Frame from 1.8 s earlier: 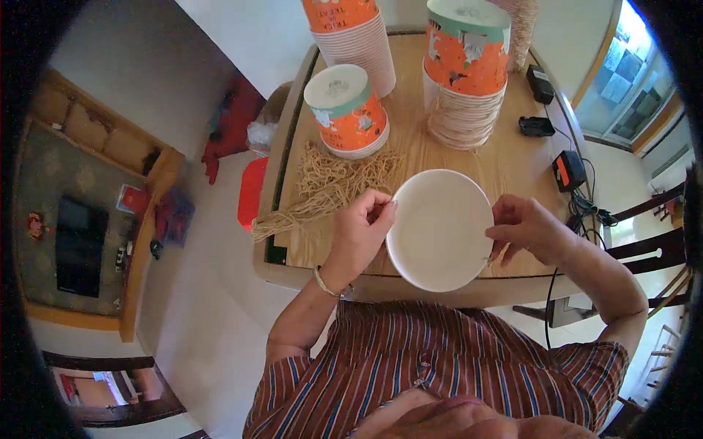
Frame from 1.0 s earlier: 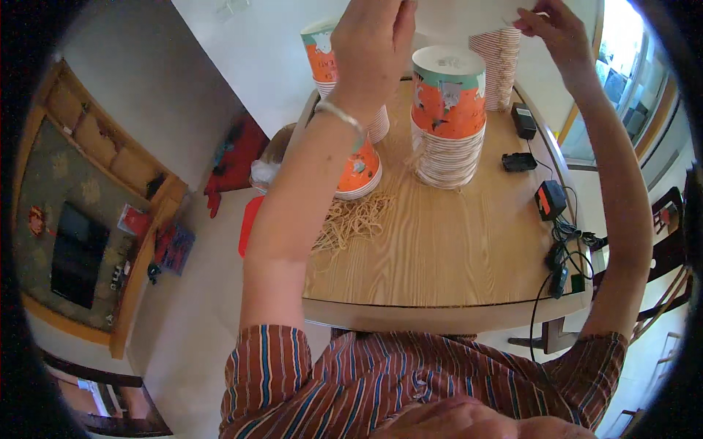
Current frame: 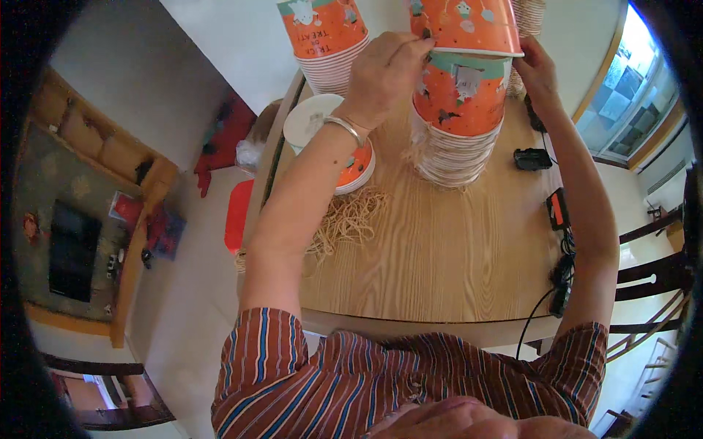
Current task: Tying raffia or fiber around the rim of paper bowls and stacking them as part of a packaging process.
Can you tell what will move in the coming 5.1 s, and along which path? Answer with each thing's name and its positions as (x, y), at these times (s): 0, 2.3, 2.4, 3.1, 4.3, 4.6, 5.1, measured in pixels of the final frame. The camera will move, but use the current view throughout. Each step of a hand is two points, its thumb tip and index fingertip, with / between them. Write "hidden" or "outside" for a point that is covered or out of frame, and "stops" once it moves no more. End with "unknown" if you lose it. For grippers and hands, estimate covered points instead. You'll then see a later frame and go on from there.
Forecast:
orange paper bucket with skeleton print: (466, 24) (465, 77) stops
short stack of orange paper buckets: (356, 184) (356, 184) (356, 184) (356, 184) (356, 184) (356, 184) (332, 175)
left hand: (416, 58)/(428, 45) (413, 113)/(418, 106) (414, 114)/(417, 109) (416, 123)/(420, 114) (343, 132)/(316, 100) (349, 134)/(314, 94) (335, 112)/(299, 71)
right hand: (508, 51)/(506, 43) (509, 95)/(507, 85) (509, 95)/(507, 86) (506, 95)/(502, 85) (498, 162)/(490, 163) (404, 220)/(397, 215) (386, 175)/(382, 164)

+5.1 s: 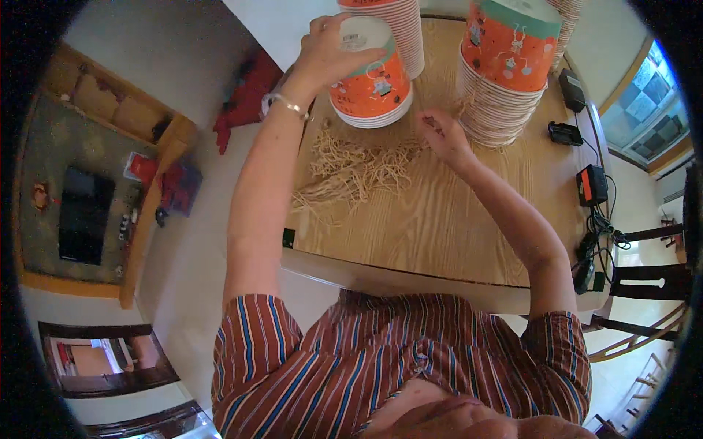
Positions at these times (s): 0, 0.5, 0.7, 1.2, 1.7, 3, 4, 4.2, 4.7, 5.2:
orange paper bucket with teal band: (368, 67) (357, 60) (357, 60) (330, 33) (375, 210) (443, 232) stops
short stack of orange paper buckets: (372, 117) (362, 113) (361, 118) (363, 94) stops
strand of tan raffia twine: hidden hidden hidden hidden hidden hidden (377, 190) (369, 182) (367, 173) (423, 116)
left hand: (377, 57)/(340, 17) (364, 52)/(332, 12) (365, 50)/(333, 6) (296, 15)/(282, 1) (308, 172)/(356, 155) (308, 193)/(307, 194) (373, 201)/(369, 192) (362, 187)/(358, 185) (359, 178)/(355, 178) (360, 187)/(356, 185)
right hand: (422, 127)/(418, 116) (410, 112)/(411, 106) (408, 106)/(410, 108) (401, 117)/(402, 110) (428, 161)/(406, 138) (403, 209)/(400, 210) (374, 165)/(367, 176) (377, 164)/(374, 172) (375, 176)/(362, 169) (450, 101)/(440, 93)

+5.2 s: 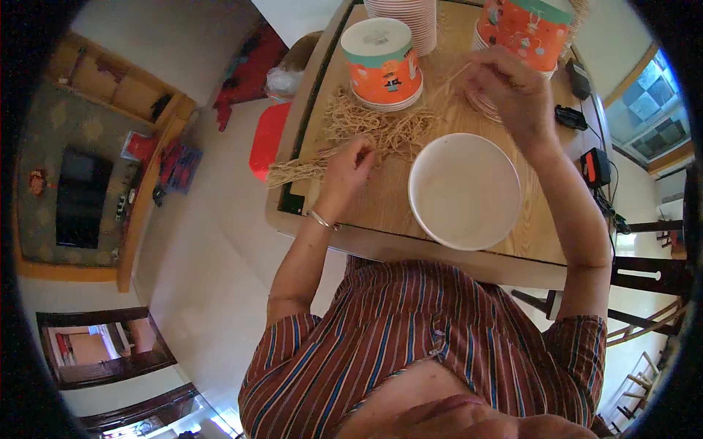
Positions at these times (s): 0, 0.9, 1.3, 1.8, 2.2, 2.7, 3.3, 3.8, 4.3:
strand of tan raffia twine: (448, 83) (457, 86) (465, 90) (476, 99) (482, 119) (460, 137) (454, 147) (460, 153) (462, 152)
left hand: (374, 155)/(370, 153) (452, 125)/(468, 94) (446, 120)/(469, 115) (430, 126)/(443, 126) (426, 130)/(432, 126) (446, 145)/(446, 141) (438, 132)/(439, 141) (456, 142)/(449, 168) (451, 149)/(446, 156)
right hand: (474, 71)/(464, 63) (484, 69)/(461, 67) (490, 77)/(473, 74) (507, 86)/(490, 82) (539, 101)/(528, 94) (466, 157)/(459, 115) (462, 158)/(465, 158) (464, 165)/(468, 161) (469, 163)/(474, 153)

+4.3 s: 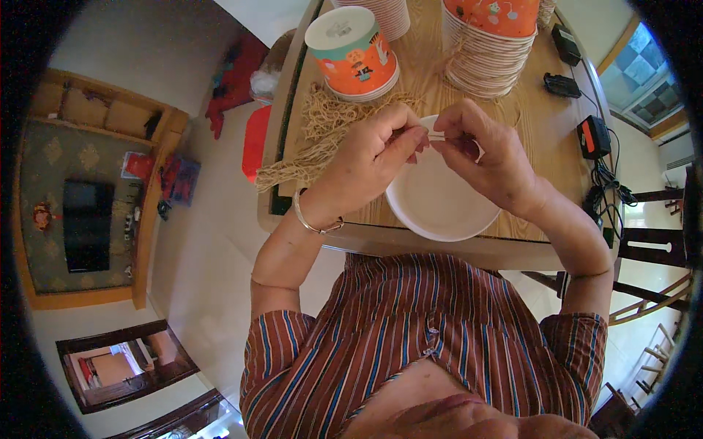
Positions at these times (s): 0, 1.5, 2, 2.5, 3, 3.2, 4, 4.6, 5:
orange paper bucket with teal band: (445, 179) (443, 180) (448, 186) (465, 185) stops
strand of tan raffia twine: (435, 136) (430, 144) (497, 126) (462, 117) stops
left hand: (422, 134)/(418, 142) (417, 144)/(419, 135) (402, 151)/(393, 149) (408, 174)/(400, 180) (403, 163)/(398, 160) (399, 154)/(401, 146) (401, 159)/(406, 148) (401, 160)/(407, 148) (403, 161)/(404, 154)
right hand: (444, 147)/(448, 135) (436, 148)/(436, 153) (436, 147)/(439, 155) (434, 164)/(434, 173) (430, 166)/(431, 174) (429, 165)/(430, 173) (424, 164)/(426, 171) (423, 161)/(424, 170) (422, 157)/(423, 168)

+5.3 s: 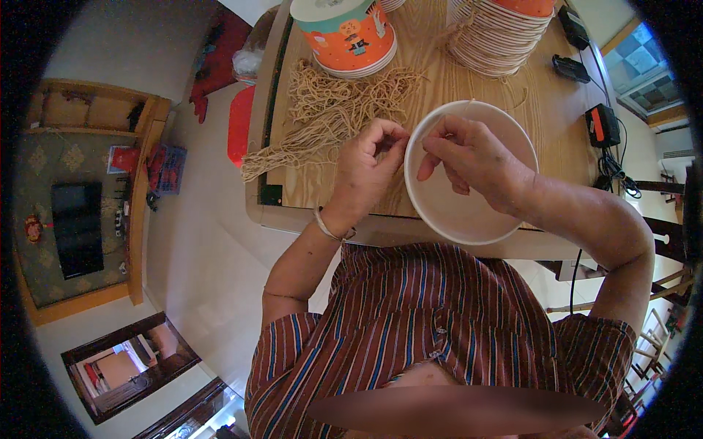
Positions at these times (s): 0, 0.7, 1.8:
strand of tan raffia twine: (472, 100) (472, 100) (417, 123)
left hand: (403, 145)/(403, 137) (403, 145)/(404, 140) (409, 125)/(416, 114)
right hand: (428, 142)/(427, 155) (424, 147)/(423, 156) (431, 160)/(433, 152)

